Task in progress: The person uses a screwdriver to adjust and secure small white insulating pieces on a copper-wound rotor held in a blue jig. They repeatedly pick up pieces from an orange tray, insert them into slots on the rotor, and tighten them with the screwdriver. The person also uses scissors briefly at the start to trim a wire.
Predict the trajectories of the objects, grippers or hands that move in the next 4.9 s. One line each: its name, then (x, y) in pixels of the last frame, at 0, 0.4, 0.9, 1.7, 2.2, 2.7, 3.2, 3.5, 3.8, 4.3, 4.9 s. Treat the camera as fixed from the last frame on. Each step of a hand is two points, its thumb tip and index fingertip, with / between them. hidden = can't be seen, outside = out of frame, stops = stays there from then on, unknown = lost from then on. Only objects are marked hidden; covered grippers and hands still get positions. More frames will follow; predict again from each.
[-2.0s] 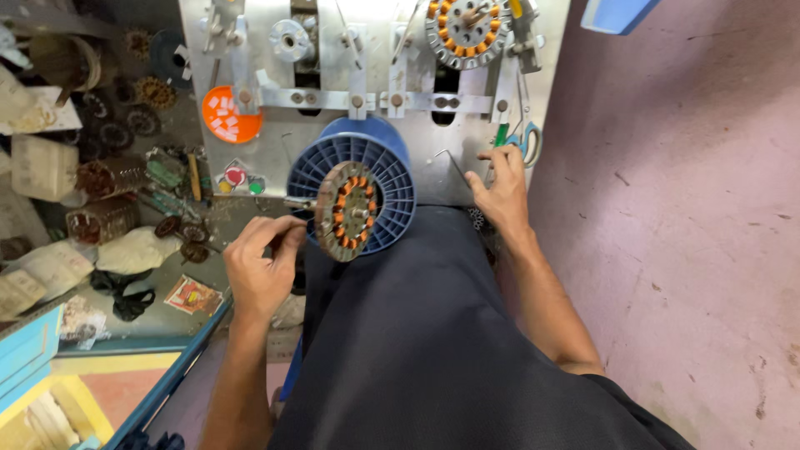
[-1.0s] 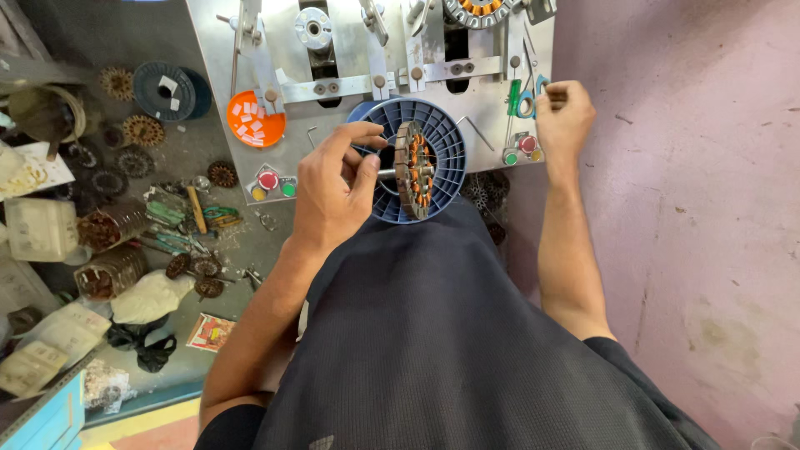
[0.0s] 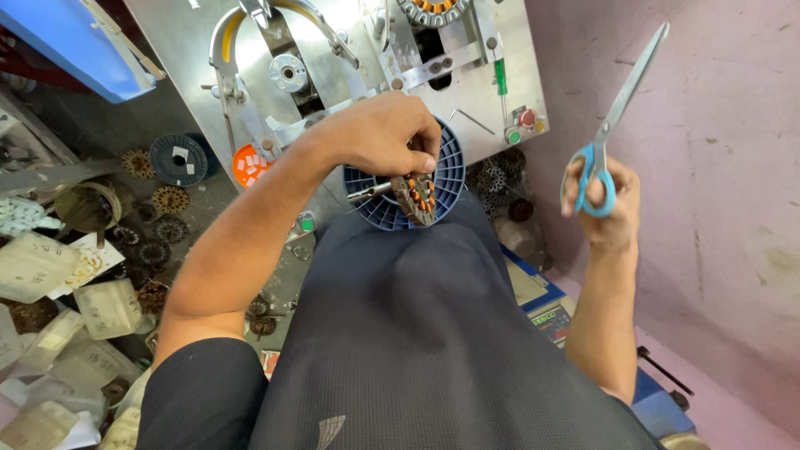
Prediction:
copper-wound rotor with shaft: (415, 195) (411, 197) (415, 201) (419, 197) (421, 196) (414, 188) (418, 151) stops
blue-handled scissors: (604, 135) (481, 265) (479, 263) (479, 256) (480, 252) (538, 189) (549, 54) (529, 57) (541, 56) (535, 65) (535, 65)
left hand: (431, 166)/(428, 163) (429, 167)/(422, 169) (431, 168)/(428, 165) (438, 156)/(435, 151) (440, 155)/(436, 150) (429, 118)/(424, 123) (448, 166)/(444, 169) (461, 159)/(458, 165) (480, 147)/(476, 159) (499, 179)/(486, 174) (497, 196)/(483, 139)
right hand: (594, 187)/(572, 169) (502, 306)/(490, 296) (497, 302)/(485, 293) (499, 292)/(485, 285) (497, 286)/(486, 280) (529, 227)/(530, 215) (541, 78)/(563, 64) (532, 78)/(537, 61) (528, 90)/(532, 82) (515, 160)/(505, 152) (512, 187)/(512, 181)

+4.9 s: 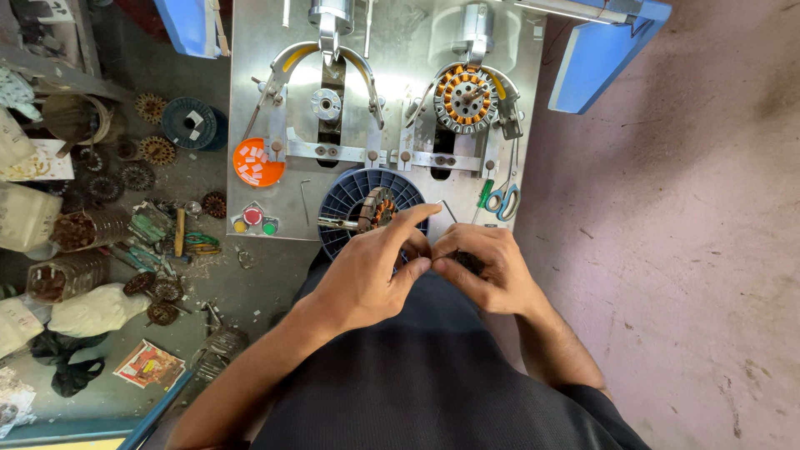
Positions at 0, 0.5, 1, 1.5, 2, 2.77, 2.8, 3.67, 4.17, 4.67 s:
left hand: (423, 264)/(432, 214) (408, 246)/(411, 241) (401, 252)/(403, 245) (399, 244)/(399, 239) (393, 252)/(390, 247) (390, 257)/(390, 250) (390, 257)/(390, 250) (378, 238)/(377, 233) (349, 227)/(350, 199) (362, 233)/(364, 225)
right hand: (439, 265)/(441, 259) (416, 253)/(421, 246) (416, 250)/(416, 244) (421, 246)/(420, 235) (408, 260)/(406, 252) (404, 258)/(404, 249) (403, 260)/(403, 251) (436, 203)/(440, 199) unknown

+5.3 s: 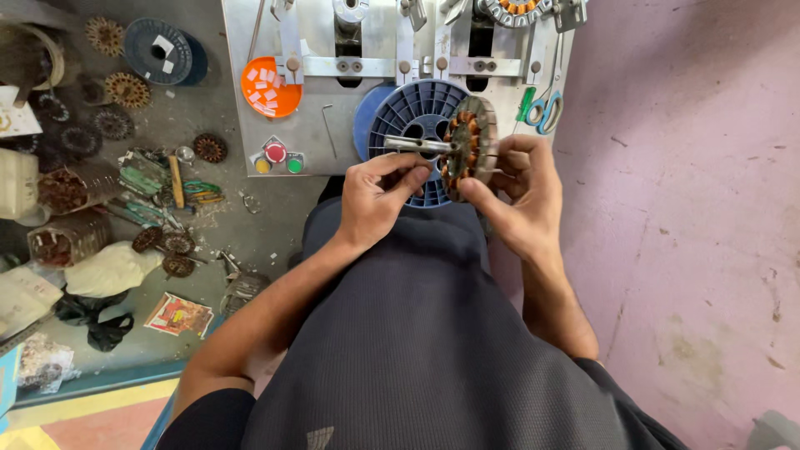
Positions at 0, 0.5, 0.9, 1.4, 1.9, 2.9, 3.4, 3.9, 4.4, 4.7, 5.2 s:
copper-wound rotor with shaft: (469, 149) (453, 148) (434, 148) (428, 155) (431, 144) (436, 147) (438, 146) (440, 159) (428, 138) stops
green-handled screwdriver: (522, 112) (522, 112) (522, 112) (521, 101) (552, 150) (467, 183) (516, 148) (501, 111) (544, 153) (571, 151) (606, 133)
left hand: (424, 171)/(429, 165) (414, 146)/(417, 136) (410, 187)/(391, 189) (447, 195)/(436, 101) (438, 182)/(446, 88) (423, 146)/(440, 113) (421, 132)/(443, 107) (420, 135)/(440, 106) (250, 63)/(247, 52) (243, 68)/(241, 58) (255, 79)/(251, 71)
right hand: (465, 184)/(497, 147) (435, 193)/(470, 156) (523, 117)/(540, 105) (518, 101)/(531, 101) (566, 147)/(603, 125) (461, 162)/(496, 188) (494, 133)/(553, 135) (481, 119)/(530, 73) (525, 145)/(589, 134) (552, 149)/(619, 137) (591, 130)/(647, 109)

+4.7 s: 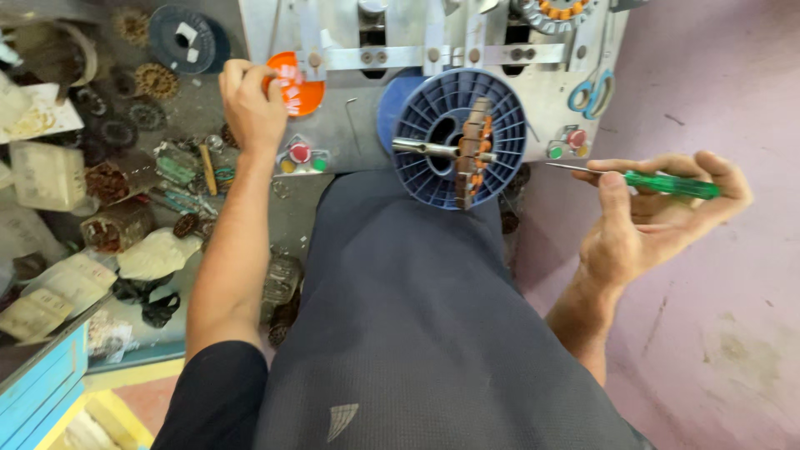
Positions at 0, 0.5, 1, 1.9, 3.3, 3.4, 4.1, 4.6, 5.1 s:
copper-wound rotor with shaft: (472, 154) (472, 154) (472, 154) (472, 154) (477, 165) (477, 169) (481, 180) stops
blue plastic spool jig: (459, 138) (459, 138) (459, 138) (459, 138) (465, 147) (466, 150) (468, 149) (469, 151) (471, 155)
green-handled screwdriver: (635, 179) (676, 147) (662, 146) (634, 201) (525, 208) (525, 208) (514, 203) (541, 176) (545, 169)
small white insulating piece: hidden hidden (292, 82) (590, 191) (487, 176) (487, 176) (484, 173) (490, 181) (475, 181)
left hand: (274, 79)/(271, 69) (287, 89)/(282, 81) (286, 76)/(288, 73) (583, 188)/(584, 188) (453, 177)/(493, 134) (461, 180)/(494, 140) (468, 168)/(490, 146) (465, 179)/(490, 142) (467, 189)/(493, 147)
right hand: (611, 175)/(696, 167) (658, 143)/(730, 119) (653, 123)/(643, 110) (587, 186)/(614, 178) (491, 181)/(500, 174) (492, 180)/(500, 172) (495, 180)/(496, 171) (498, 188)/(506, 173) (497, 187)/(509, 171)

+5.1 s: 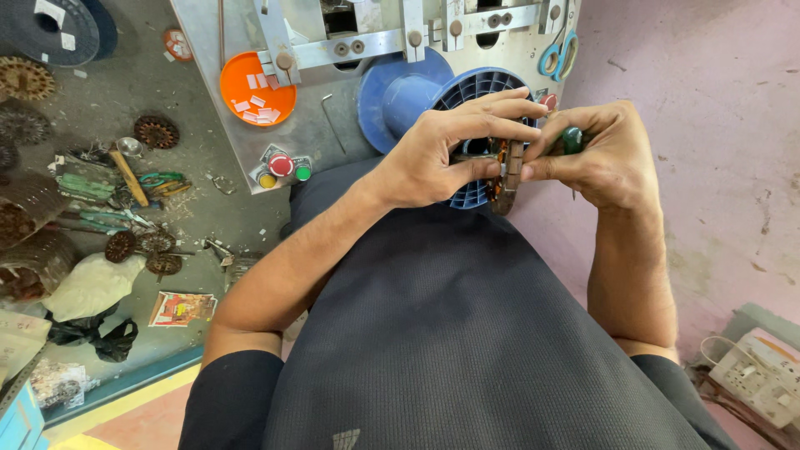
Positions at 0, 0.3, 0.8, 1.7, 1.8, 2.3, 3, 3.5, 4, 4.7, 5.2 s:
copper-wound rotor with shaft: (509, 169) (511, 172) (509, 166) (519, 167) (520, 166) (518, 170) (511, 149) (511, 149) (511, 149) (511, 149) (522, 166)
green-handled screwdriver: (571, 148) (570, 160) (614, 163) (585, 190) (588, 186) (613, 149) (665, 184) (625, 181) (538, 204) (561, 231) (588, 214)
small white insulating piece: hidden hidden hidden hidden hidden hidden hidden hidden (488, 207) (514, 211) (548, 181)
left hand: (503, 179)/(536, 136) (504, 176)/(532, 141) (512, 206)/(550, 110) (507, 173)/(538, 134) (507, 171)/(542, 133) (506, 168)/(534, 141) (272, 81)/(266, 65) (262, 87)/(253, 82) (475, 211)/(484, 216) (508, 215)/(515, 214) (508, 181)/(525, 150)
right hand: (521, 170)/(534, 153) (523, 169)/(535, 147) (644, 158)/(668, 138) (552, 180)/(630, 188) (561, 180)/(642, 183) (570, 151)/(677, 119) (613, 167)/(726, 172) (616, 165)/(705, 157) (492, 207)/(492, 189) (517, 206)/(534, 202) (553, 185)/(563, 184)

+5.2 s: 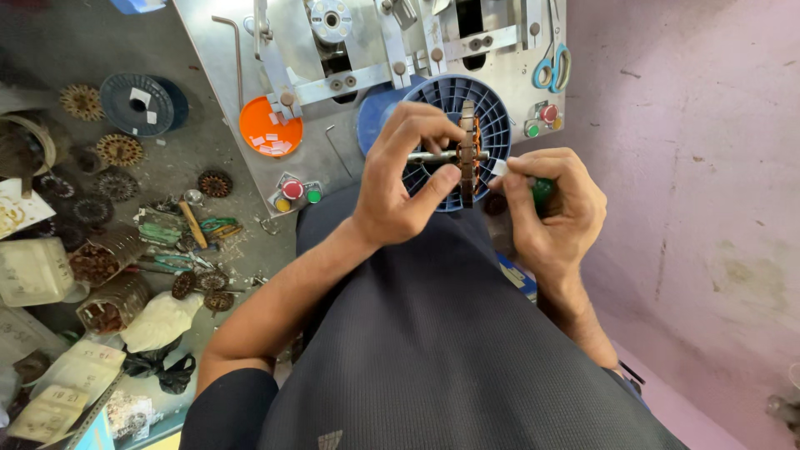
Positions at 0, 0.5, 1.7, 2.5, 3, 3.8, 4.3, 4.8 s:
copper-wound rotor with shaft: (469, 155) (473, 164) (473, 172) (473, 167) (473, 152) (467, 168) (466, 176) (460, 151)
blue plastic spool jig: (450, 140) (453, 141) (454, 145) (447, 143) (456, 137) (451, 149) (449, 156) (437, 145)
green-handled screwdriver: (542, 195) (527, 201) (539, 152) (573, 146) (555, 197) (571, 170) (533, 149) (596, 138)
left hand: (454, 170)/(459, 137) (468, 175)/(490, 136) (469, 182)/(489, 142) (484, 221)/(489, 107) (469, 180)/(477, 99) (460, 165)/(482, 138) (464, 169)/(485, 139) (263, 130)/(257, 124)
right hand: (506, 171)/(512, 168) (489, 169)/(500, 163) (491, 171)/(502, 154) (592, 142)/(623, 113) (531, 183)/(617, 195) (528, 155)/(619, 151) (498, 151)/(566, 108) (569, 129)/(672, 117)

